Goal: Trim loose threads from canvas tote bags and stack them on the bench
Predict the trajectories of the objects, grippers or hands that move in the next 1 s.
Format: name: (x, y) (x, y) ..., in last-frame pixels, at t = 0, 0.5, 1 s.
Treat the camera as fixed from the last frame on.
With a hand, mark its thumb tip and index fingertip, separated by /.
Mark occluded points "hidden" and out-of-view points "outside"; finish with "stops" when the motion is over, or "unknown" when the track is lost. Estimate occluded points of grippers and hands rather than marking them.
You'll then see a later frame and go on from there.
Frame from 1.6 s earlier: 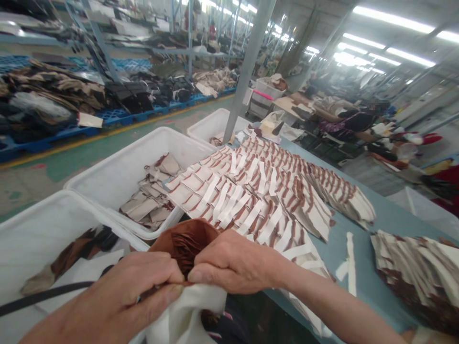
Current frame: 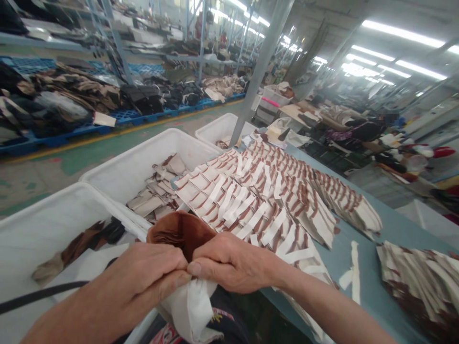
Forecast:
left hand: (185, 266)/(165, 293) (184, 257)/(169, 283) (169, 248)/(160, 279)
right hand: (173, 286)/(211, 277) (173, 277)/(211, 272) (184, 283)/(208, 283)

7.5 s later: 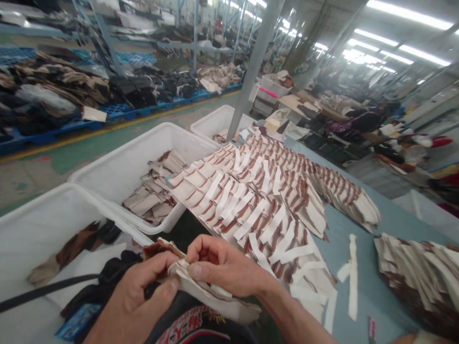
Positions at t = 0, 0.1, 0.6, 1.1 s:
cream canvas tote bag with brown lining: (192, 279) (190, 281) (160, 278) (152, 282)
left hand: (178, 272)/(179, 291) (177, 273)/(177, 292) (165, 280)/(165, 297) (160, 282)/(165, 301)
right hand: (177, 291)/(191, 265) (172, 291)/(190, 267) (166, 281)/(171, 282) (162, 289)/(173, 283)

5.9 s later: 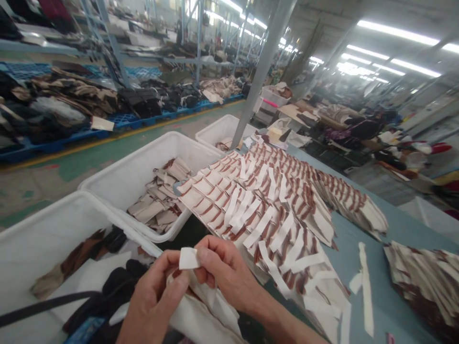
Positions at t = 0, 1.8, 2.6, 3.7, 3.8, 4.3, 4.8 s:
cream canvas tote bag with brown lining: (197, 311) hidden (163, 287) (158, 274) (160, 270) (164, 288) (170, 310)
white fabric handle strap: (191, 260) (191, 286) (187, 284) (186, 262) (184, 256) (182, 301) (182, 332)
right hand: (194, 248)/(199, 269) (195, 275)/(197, 291) (183, 282)/(193, 293) (182, 269)/(194, 273) (181, 267)/(193, 271) (168, 258)/(181, 276) (161, 306)/(169, 266)

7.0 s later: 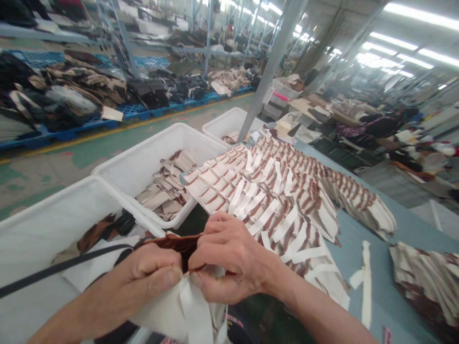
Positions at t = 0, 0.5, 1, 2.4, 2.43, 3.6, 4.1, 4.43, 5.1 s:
cream canvas tote bag with brown lining: (179, 291) (182, 282) (193, 309) (211, 281) (214, 280) (203, 286) (202, 295) (201, 297) (199, 286)
white fabric handle strap: (195, 311) (202, 320) (208, 340) (177, 320) (190, 326) hidden hidden hidden hidden
right hand: (193, 271)/(196, 277) (193, 275)/(204, 277) (192, 300)/(207, 288) (206, 297)/(225, 265) (205, 298)/(224, 264) (214, 258)/(211, 259) (203, 293)/(217, 274) (201, 312)/(218, 279) (200, 297)/(217, 271)

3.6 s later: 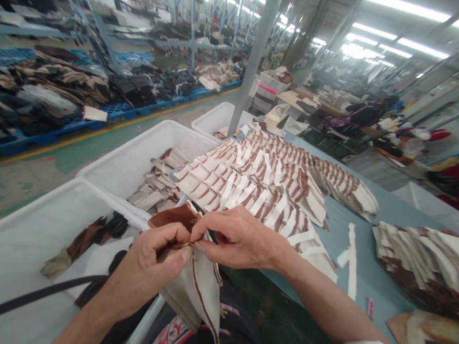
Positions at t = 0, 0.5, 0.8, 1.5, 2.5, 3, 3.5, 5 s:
cream canvas tote bag with brown lining: (188, 272) (187, 281) (186, 282) (184, 273) (155, 275) (123, 285) (135, 291) (216, 268)
left hand: (187, 247)/(179, 260) (185, 258)/(175, 274) (185, 261)/(175, 279) (189, 257)/(179, 271) (155, 271)/(155, 284) (157, 299)/(165, 294) (135, 308)/(140, 316) (193, 256)/(192, 272)
right hand: (197, 245)/(194, 247) (185, 277)/(201, 260) (182, 293)/(202, 265) (183, 281)/(202, 258) (165, 258)/(165, 262) unknown

